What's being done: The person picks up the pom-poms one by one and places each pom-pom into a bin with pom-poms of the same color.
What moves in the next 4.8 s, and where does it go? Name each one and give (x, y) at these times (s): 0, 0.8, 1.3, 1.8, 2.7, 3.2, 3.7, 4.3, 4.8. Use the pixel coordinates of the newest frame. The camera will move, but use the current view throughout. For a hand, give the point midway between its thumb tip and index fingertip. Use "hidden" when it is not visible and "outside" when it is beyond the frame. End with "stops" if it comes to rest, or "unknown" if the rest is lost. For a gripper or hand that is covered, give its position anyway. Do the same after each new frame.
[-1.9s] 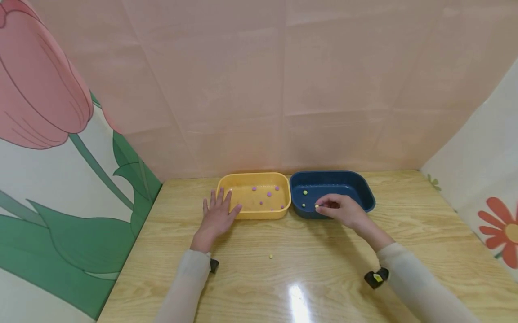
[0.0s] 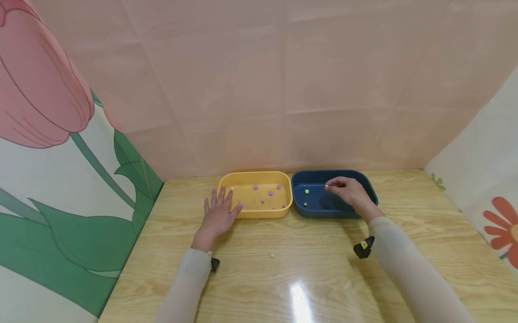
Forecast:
small yellow pom-pom: (326, 187) (324, 198) stops
right hand: (335, 187) (337, 184) (332, 189) (320, 207) (304, 231) (298, 237) (292, 242) (283, 249) (281, 254)

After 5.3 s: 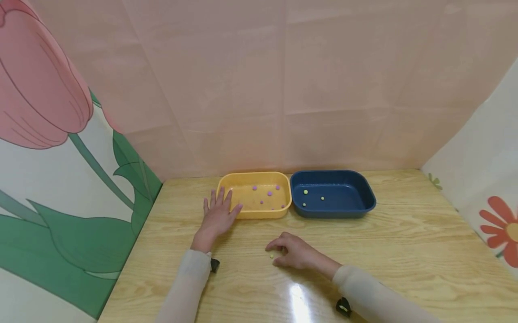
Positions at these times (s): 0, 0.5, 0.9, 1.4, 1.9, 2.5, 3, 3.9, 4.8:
small yellow pom-pom: (271, 256) (273, 258) (274, 257) (278, 250) (285, 242) (293, 231) (304, 218) (323, 199) (339, 190)
right hand: (280, 257) (283, 261) (283, 260) (287, 253) (294, 244) (302, 234) (313, 220) (332, 200) (346, 189)

